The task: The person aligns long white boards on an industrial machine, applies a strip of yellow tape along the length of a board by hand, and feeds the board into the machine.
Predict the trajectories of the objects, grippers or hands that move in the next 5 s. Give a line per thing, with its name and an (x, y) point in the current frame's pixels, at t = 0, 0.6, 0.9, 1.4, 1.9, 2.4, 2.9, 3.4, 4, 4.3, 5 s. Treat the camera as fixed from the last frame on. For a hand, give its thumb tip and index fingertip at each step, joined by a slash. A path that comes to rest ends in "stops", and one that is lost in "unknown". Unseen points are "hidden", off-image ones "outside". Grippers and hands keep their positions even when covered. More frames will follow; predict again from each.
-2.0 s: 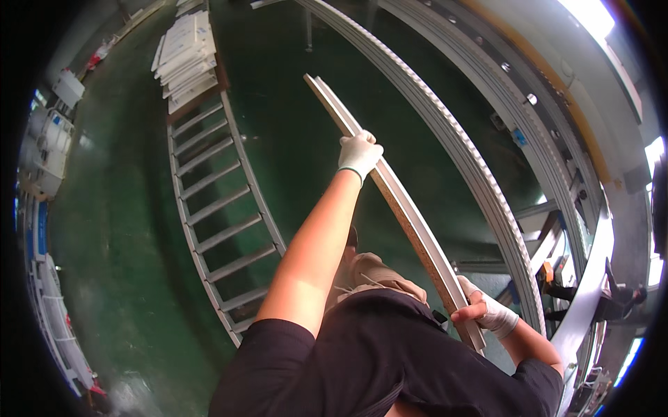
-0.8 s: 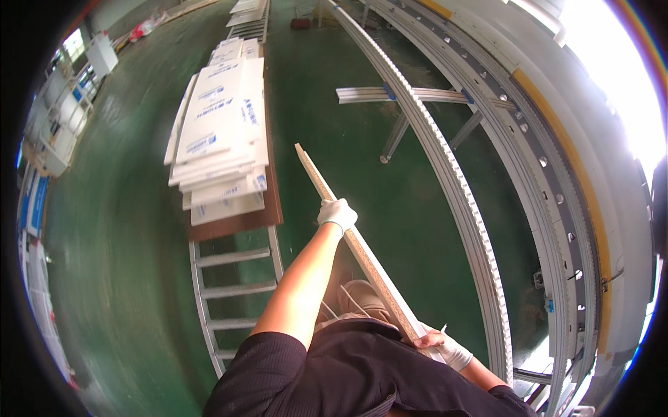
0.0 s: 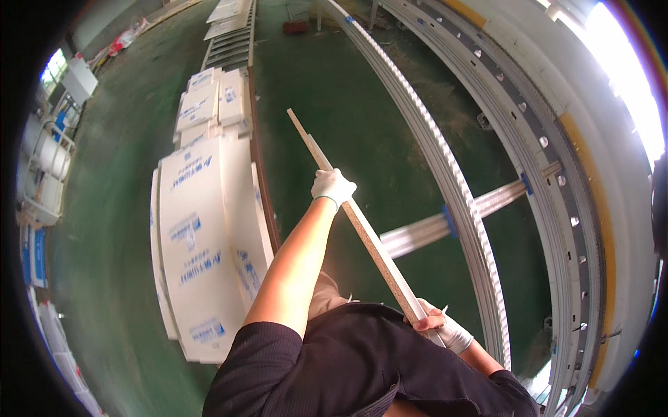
long white board: (371, 245) (325, 106) (307, 56) (290, 22) (287, 4) outside outside outside outside outside outside
shorter white board with blue print and label: (376, 242) (330, 104) (314, 53) (294, 20) (290, 2) outside outside outside outside outside outside
left hand: (346, 188)/(332, 182) (316, 88)/(313, 88) (304, 46)/(298, 48) (289, 18)/(286, 18) (285, 6)/(284, 7) outside outside outside outside outside outside
right hand: (419, 326)/(401, 308) (345, 127)/(343, 136) (322, 60)/(324, 69) (298, 18)/(300, 27) outside/(293, 4) outside outside outside outside outside outside

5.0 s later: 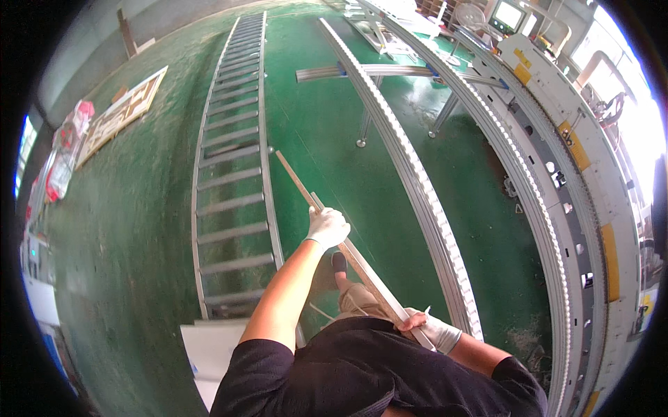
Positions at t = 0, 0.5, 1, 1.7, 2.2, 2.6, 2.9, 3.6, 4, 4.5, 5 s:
long white board: (365, 277) (291, 144) (265, 92) (264, 42) (283, 17) (308, 13) (325, 17) (338, 34) (338, 37) (346, 35) (354, 33)
shorter white board with blue print and label: (371, 273) (296, 143) (267, 91) (269, 39) (289, 9) (317, 5) (341, 11) (362, 30) (362, 38) (371, 33) (376, 35)
left hand: (346, 226)/(340, 228) (277, 117)/(274, 124) (261, 79)/(256, 84) (266, 33)/(266, 35) (292, 8)/(291, 11) (319, 4)/(320, 5) (338, 10)/(340, 12) (355, 30)/(361, 31) (355, 36)/(362, 35) (361, 33)/(369, 34) (375, 35)/(382, 35)
right hand: (403, 325)/(393, 322) (321, 158)/(315, 171) (274, 89)/(271, 99) (264, 37)/(264, 52) (281, 8)/(284, 18) (302, 9)/(310, 15) (314, 17)/(325, 22) (318, 33)/(327, 40) (316, 37)/(329, 43) (322, 33)/(335, 42) (331, 30)/(340, 37)

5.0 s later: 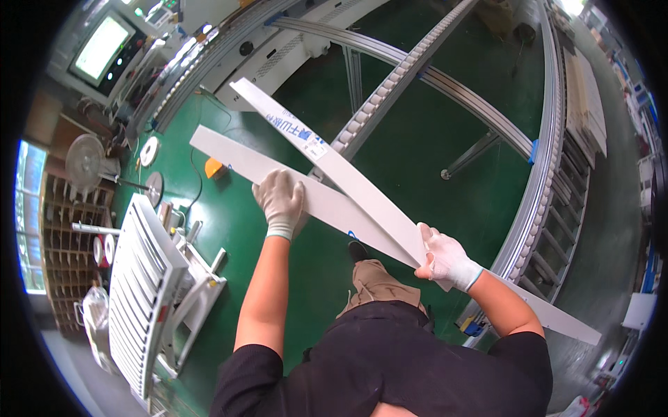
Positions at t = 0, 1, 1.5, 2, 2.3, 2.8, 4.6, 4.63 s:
long white board: (360, 224) (309, 195) (268, 162) (223, 139) (246, 164) (238, 171) (164, 102) (165, 101)
shorter white board with blue print and label: (334, 165) (320, 150) (259, 106) (222, 108) (218, 110) (210, 117) (211, 112) (210, 111)
left hand: (299, 187)/(286, 174) (259, 168)/(273, 168) (214, 129)/(223, 129) (185, 118)/(194, 117) (184, 123)/(196, 122) (172, 120)/(182, 120) (167, 102)/(169, 91) (167, 101)/(169, 91)
right hand: (426, 267)/(425, 231) (407, 255)/(415, 220) (335, 210)/(342, 172) (270, 164)/(280, 135) (269, 150)/(271, 124) (236, 128)/(249, 137) (199, 115)/(207, 120) (198, 114)/(206, 119)

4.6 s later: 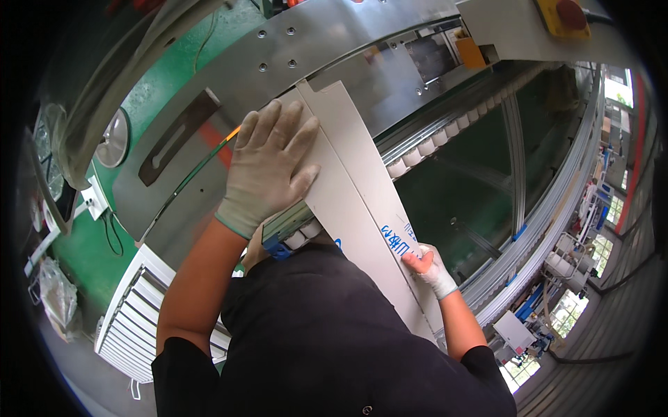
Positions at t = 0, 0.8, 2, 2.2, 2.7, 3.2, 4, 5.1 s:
long white board: (350, 224) (361, 224) (361, 251) (367, 254) (383, 272) (386, 277) (396, 288) (409, 285)
shorter white board with blue print and label: (384, 208) (381, 207) (407, 256) (404, 251) (404, 253) (403, 253) (397, 251) (420, 256)
left hand: (310, 166)/(312, 119) (300, 148)/(306, 102) (278, 110)/(277, 73) (326, 98)/(333, 68) (343, 120)/(342, 103) (342, 121)/(342, 106) (336, 115)/(337, 104) (342, 126)/(346, 114)
right hand: (401, 256)/(400, 254) (400, 248)/(401, 250) (393, 239)/(394, 243) (392, 236)/(394, 240) (415, 252)/(407, 266) (446, 293)/(435, 300) (413, 324)/(416, 311) (449, 293)/(462, 299)

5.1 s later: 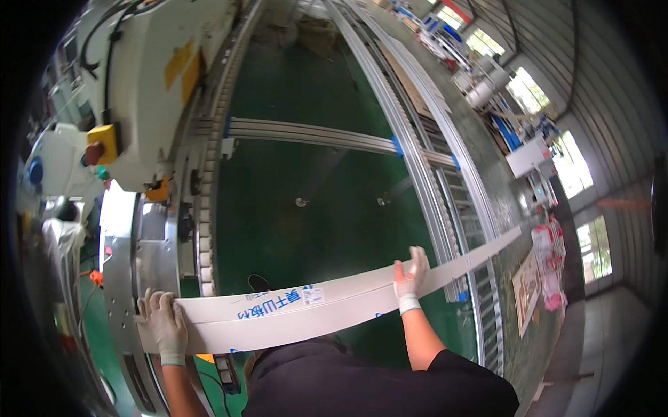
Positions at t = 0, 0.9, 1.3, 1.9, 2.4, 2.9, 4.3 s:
long white board: (334, 316) (237, 335) (239, 333) (237, 323) (236, 321) (236, 320) (304, 318)
shorter white board with blue print and label: (311, 295) (242, 302) (254, 297) (256, 286) (257, 283) (259, 285) (303, 284)
left hand: (175, 304)/(171, 297) (179, 298)/(174, 291) (189, 340)/(167, 322) (185, 325)/(167, 307) (184, 323)/(164, 305) (184, 325)/(163, 306) (154, 287)/(150, 270)
right hand: (396, 264)/(410, 252) (291, 307)/(294, 299) (289, 308)/(293, 302) (289, 300)/(294, 294) (287, 297)/(292, 294) (287, 299)/(296, 295) (254, 305)/(263, 294)

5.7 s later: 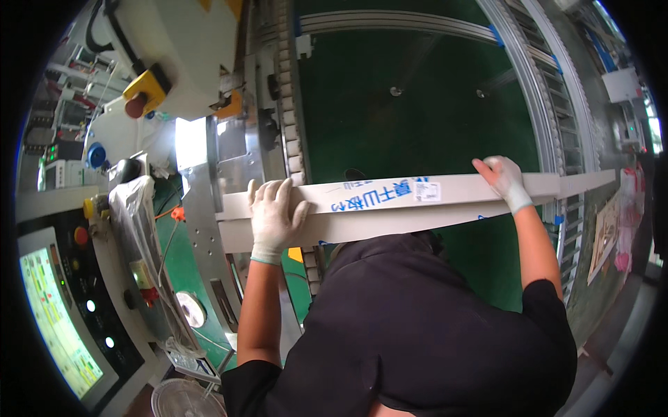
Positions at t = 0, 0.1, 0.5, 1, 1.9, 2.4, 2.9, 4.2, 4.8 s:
long white board: (397, 221) (397, 221) (397, 221) (461, 225) (422, 213) (323, 222) (328, 217) (324, 202) (409, 203)
shorter white board with blue print and label: (402, 193) (394, 201) (392, 215) (413, 225) (400, 205) (355, 200) (334, 195) (340, 162) (370, 205)
left hand: (306, 203)/(290, 181) (308, 205)/(292, 183) (279, 213)/(265, 196) (240, 218)/(235, 213) (238, 217)/(229, 199) (282, 228)/(253, 215) (282, 224)/(254, 211) (274, 205)/(242, 204) (253, 223)/(219, 218)
right hand: (475, 164)/(487, 176) (478, 173)/(491, 184) (475, 196)/(478, 195) (450, 193)/(469, 208) (429, 197)/(438, 190) (417, 205)/(417, 189) (389, 214)/(359, 175) (398, 193)/(376, 166) (359, 216)/(344, 196)

